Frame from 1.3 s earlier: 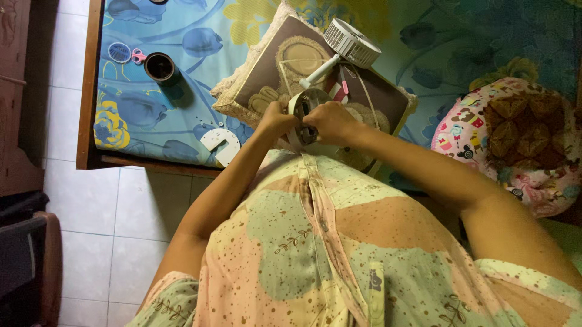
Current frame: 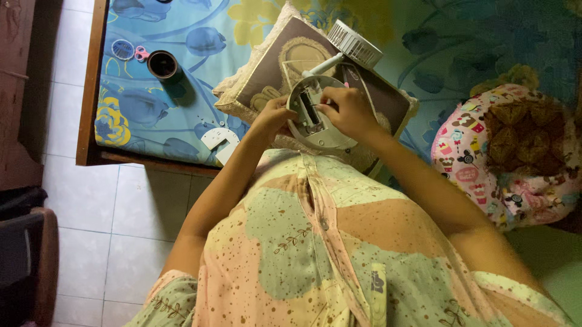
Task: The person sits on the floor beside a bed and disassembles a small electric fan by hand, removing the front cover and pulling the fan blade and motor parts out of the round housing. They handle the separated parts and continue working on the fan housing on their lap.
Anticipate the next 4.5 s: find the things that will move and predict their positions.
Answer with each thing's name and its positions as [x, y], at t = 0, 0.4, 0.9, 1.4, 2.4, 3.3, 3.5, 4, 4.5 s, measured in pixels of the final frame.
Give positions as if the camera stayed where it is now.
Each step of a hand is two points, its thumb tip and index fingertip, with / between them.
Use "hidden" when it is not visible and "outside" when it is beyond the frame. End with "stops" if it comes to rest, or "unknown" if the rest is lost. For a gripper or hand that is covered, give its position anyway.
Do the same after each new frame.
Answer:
small white folding electric fan: [326, 95] [326, 95] [313, 99] [300, 93] [311, 91] [331, 94] [333, 94] [340, 95] [339, 94]
left hand: [297, 115]/[301, 104] [293, 123]/[294, 104] [275, 134]/[276, 111] [263, 131]/[254, 112] [279, 125]/[277, 113] [293, 121]/[294, 111] [294, 121]/[296, 111] [300, 123]/[298, 110] [301, 125]/[300, 112]
right hand: [320, 107]/[324, 103] [324, 117]/[319, 113] [362, 51]/[359, 49] [341, 77]/[340, 75] [296, 126]/[298, 128] [311, 122]/[312, 121] [310, 121]/[312, 121] [319, 130]/[316, 136] [319, 128]/[315, 129]

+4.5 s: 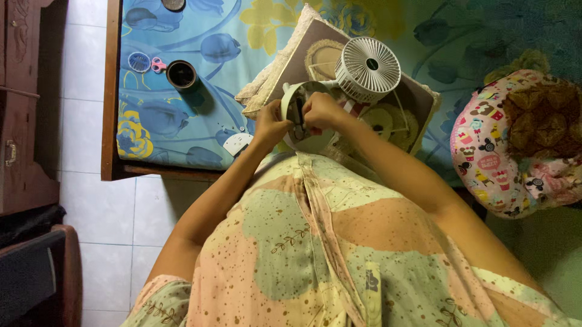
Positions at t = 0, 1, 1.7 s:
left hand: [292, 124]/[291, 111] [285, 117]/[287, 109] [285, 112]/[285, 112]
right hand: [310, 126]/[307, 127] [298, 109]/[308, 112] [306, 101]/[306, 101]

